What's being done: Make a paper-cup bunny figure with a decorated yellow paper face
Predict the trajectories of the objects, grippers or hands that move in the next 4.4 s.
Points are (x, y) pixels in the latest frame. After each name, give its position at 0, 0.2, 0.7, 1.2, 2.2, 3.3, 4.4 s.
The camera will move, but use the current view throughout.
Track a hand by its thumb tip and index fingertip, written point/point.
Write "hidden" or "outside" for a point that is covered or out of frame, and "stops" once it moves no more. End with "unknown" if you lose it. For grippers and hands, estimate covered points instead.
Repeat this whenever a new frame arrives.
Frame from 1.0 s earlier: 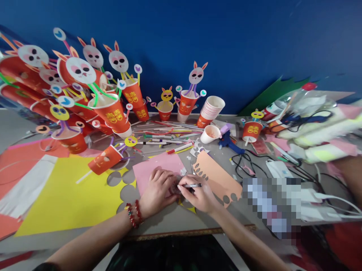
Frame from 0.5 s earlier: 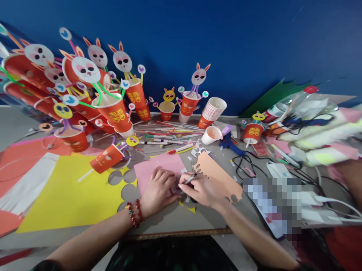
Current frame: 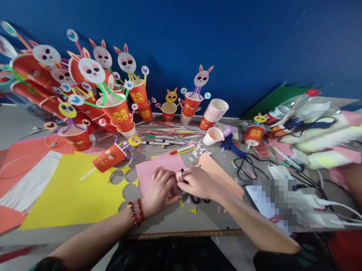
thin black-and-white pen: (182, 175) (179, 176) (180, 185) (184, 188) (207, 185) (193, 200) (192, 199)
clear tape roll: (177, 188) (177, 188) (175, 190) (177, 189) (179, 188) (169, 178) (173, 181)
left hand: (182, 195)/(180, 181) (182, 196)/(179, 181) (181, 195)/(180, 180) (182, 197)/(180, 180) (181, 198)/(180, 180) (171, 183)/(172, 172) (175, 188)/(176, 174)
right hand: (181, 182)/(181, 186) (180, 181)/(180, 185) (179, 185)/(180, 189) (179, 185)/(181, 192) (194, 184)/(191, 183) (190, 192)/(183, 189) (190, 193)/(183, 191)

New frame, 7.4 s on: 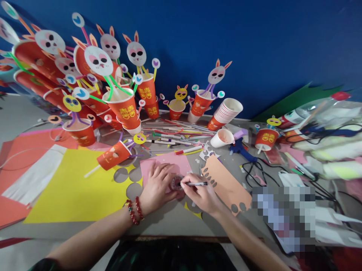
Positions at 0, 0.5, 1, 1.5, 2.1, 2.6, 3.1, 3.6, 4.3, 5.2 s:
thin black-and-white pen: (194, 184) (193, 184) (192, 185) (190, 192) (190, 197) (196, 180) (193, 180) (192, 179) (182, 173) (177, 180)
left hand: (179, 190)/(178, 178) (178, 189)/(178, 178) (178, 189)/(178, 177) (177, 189)/(178, 177) (178, 190)/(178, 176) (179, 191)/(179, 177) (180, 192)/(178, 177) (180, 192)/(178, 177) (183, 194)/(178, 174) (183, 195)/(179, 170)
right hand: (184, 183)/(184, 188) (184, 183)/(182, 187) (183, 182)/(181, 187) (183, 186)/(180, 191) (183, 187)/(184, 195) (184, 179)/(184, 185) (182, 180)/(181, 186) (182, 180)/(183, 186) (179, 179)/(180, 184) (176, 182)/(177, 184)

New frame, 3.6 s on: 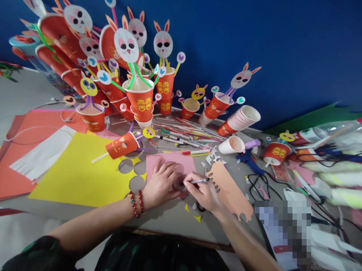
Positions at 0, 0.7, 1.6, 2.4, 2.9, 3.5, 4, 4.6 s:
thin black-and-white pen: (198, 181) (185, 176) (167, 185) (167, 195) (163, 210) (153, 201) (153, 199) (177, 194)
right hand: (187, 181)/(187, 187) (184, 179)/(185, 184) (181, 182)/(181, 184) (186, 181)/(186, 187) (184, 188)/(187, 196) (183, 183)/(185, 192) (183, 182)/(184, 189) (197, 178)/(194, 179)

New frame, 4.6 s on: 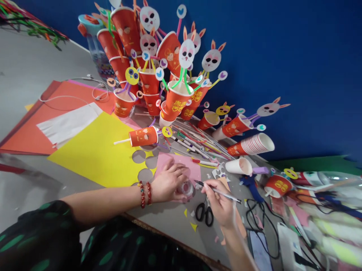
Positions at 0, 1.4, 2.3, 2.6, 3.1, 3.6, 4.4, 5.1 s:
thin black-and-white pen: (219, 192) (245, 246) (256, 219) (261, 213) stops
clear tape roll: (186, 188) hidden (184, 141) (184, 145) stops
pink paper sheet: (179, 172) (179, 172) (179, 172) (179, 172) (179, 172) (178, 178) (177, 175) (183, 180)
black-handled scissors: (205, 209) (205, 209) (205, 209) (205, 209) (208, 212) (230, 232) (222, 240) (208, 229)
left hand: (188, 200)/(189, 181) (187, 150)/(181, 147) (190, 162)/(193, 156) (181, 184)/(187, 179) (171, 199)/(183, 189) (173, 196)/(177, 201) (171, 196)/(173, 195) (176, 198)/(177, 204)
right hand: (207, 186)/(203, 186) (220, 214)/(214, 207) (249, 212)/(238, 193) (242, 204)/(235, 195) (211, 215)/(213, 218) (231, 226)/(226, 223) (229, 241)/(215, 240) (209, 230)/(202, 228)

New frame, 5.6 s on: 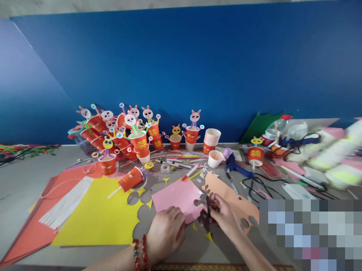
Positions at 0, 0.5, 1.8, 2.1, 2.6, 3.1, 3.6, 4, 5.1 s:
pink paper sheet: (179, 202) (180, 205) (180, 213) stops
black-handled scissors: (208, 205) (207, 204) (204, 194) (212, 192) (212, 197) (211, 200) (210, 203) stops
left hand: (180, 223)/(182, 227) (188, 227)/(188, 229) (172, 232)/(176, 214) (170, 234)/(173, 215) (178, 218)/(178, 207) (179, 211)/(183, 203) (178, 208)/(181, 204) (179, 206)/(182, 202) (177, 200)/(179, 205)
right hand: (200, 204)/(211, 206) (206, 211)/(211, 208) (207, 200)/(208, 198) (213, 196)/(213, 195) (215, 200)/(217, 200) (213, 202)/(215, 203) (206, 175)/(208, 182) (208, 177)/(213, 188) (205, 179)/(211, 190)

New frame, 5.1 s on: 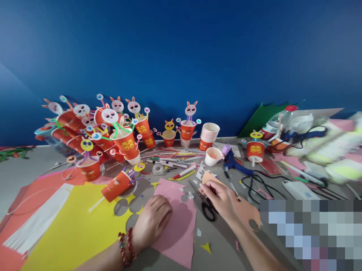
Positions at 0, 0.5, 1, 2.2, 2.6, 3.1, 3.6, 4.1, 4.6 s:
white marker with black cap: (171, 163) (171, 163) (171, 163) (171, 163) (167, 162) (167, 160) (180, 171) (197, 214) (228, 230)
left hand: (170, 210)/(173, 215) (171, 213)/(171, 219) (167, 209)/(172, 211) (171, 217)/(175, 216) (171, 219)/(174, 218) (171, 217)/(173, 218) (162, 204)/(160, 189) (177, 222)/(177, 224) (176, 257)/outside
right hand: (202, 184)/(209, 195) (203, 184)/(209, 195) (202, 184)/(209, 195) (174, 171)/(174, 172) (169, 166)/(166, 162) (169, 164)/(168, 162) (193, 170)/(194, 173) (182, 221)/(184, 224) (224, 228)/(225, 242)

